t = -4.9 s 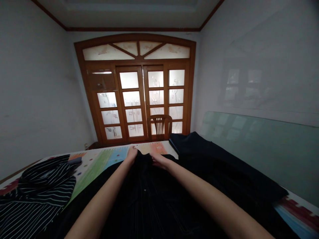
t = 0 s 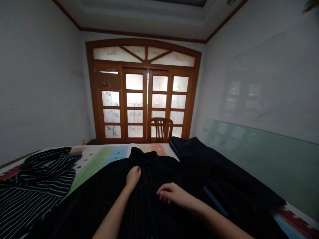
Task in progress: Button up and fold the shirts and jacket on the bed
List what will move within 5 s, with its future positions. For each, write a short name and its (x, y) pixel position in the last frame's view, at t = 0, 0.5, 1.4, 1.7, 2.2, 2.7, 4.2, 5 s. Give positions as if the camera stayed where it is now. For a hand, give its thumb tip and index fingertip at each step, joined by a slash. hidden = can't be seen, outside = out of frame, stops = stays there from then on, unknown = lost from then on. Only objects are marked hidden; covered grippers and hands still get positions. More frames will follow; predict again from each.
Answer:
black denim jacket: (147, 218) (146, 217) outside (148, 238) (148, 237) (148, 237) (148, 229) (148, 230)
left hand: (139, 170)/(141, 172) (139, 170)/(142, 170) (141, 170)/(142, 170) (142, 171)/(142, 170) (142, 172)/(142, 169) (141, 171)/(142, 166) (142, 161)/(138, 166) (140, 161)/(136, 165)
right hand: (162, 194)/(157, 197) (146, 173)/(146, 167) (149, 172)/(145, 167) (148, 172)/(143, 168) (151, 171)/(143, 168) (148, 171)/(142, 169) (143, 169)/(142, 171) (143, 168)/(143, 171)

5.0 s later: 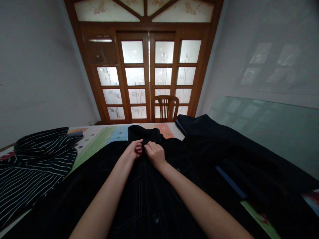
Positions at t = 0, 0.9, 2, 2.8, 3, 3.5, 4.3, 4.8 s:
left hand: (142, 140)/(137, 145) (144, 150)/(145, 150) (142, 144)/(143, 143) (149, 143)/(148, 143) (148, 147)/(149, 142) (146, 147)/(148, 142) (143, 147)/(144, 140) (144, 149)/(144, 143)

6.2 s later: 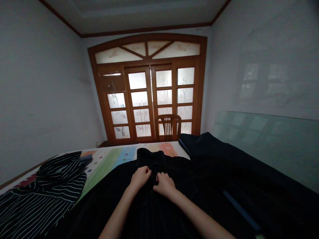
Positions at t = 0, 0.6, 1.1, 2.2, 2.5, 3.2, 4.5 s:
black denim jacket: (155, 222) (158, 227) (161, 238) outside outside outside outside
left hand: (150, 170)/(150, 175) (155, 197)/(154, 197) (153, 195)/(154, 198) (153, 195)/(157, 201) (153, 194)/(156, 201) (152, 197)/(152, 204) (153, 202)/(155, 196)
right hand: (156, 186)/(156, 181) (160, 194)/(161, 195) (164, 190)/(162, 194) (161, 198)/(158, 197) (160, 200)/(157, 198) (160, 200)/(157, 198) (163, 198)/(157, 200)

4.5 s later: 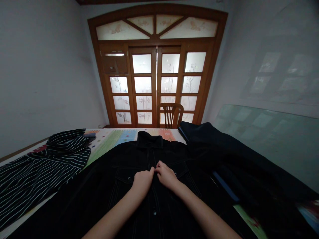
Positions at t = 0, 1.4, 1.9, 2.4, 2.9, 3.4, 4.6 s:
black denim jacket: (154, 207) (154, 207) (154, 206) (156, 214) stops
left hand: (149, 174)/(151, 170) (146, 169)/(148, 174) (149, 191)/(149, 199) (152, 215)/(150, 215) (154, 210)/(152, 213) (154, 214)/(152, 217) (153, 216)/(154, 218)
right hand: (158, 172)/(152, 173) (155, 167)/(153, 168) (147, 210)/(154, 204) (161, 211)/(167, 210) (159, 216)/(166, 208) (164, 220)/(168, 212) (162, 210)/(164, 215)

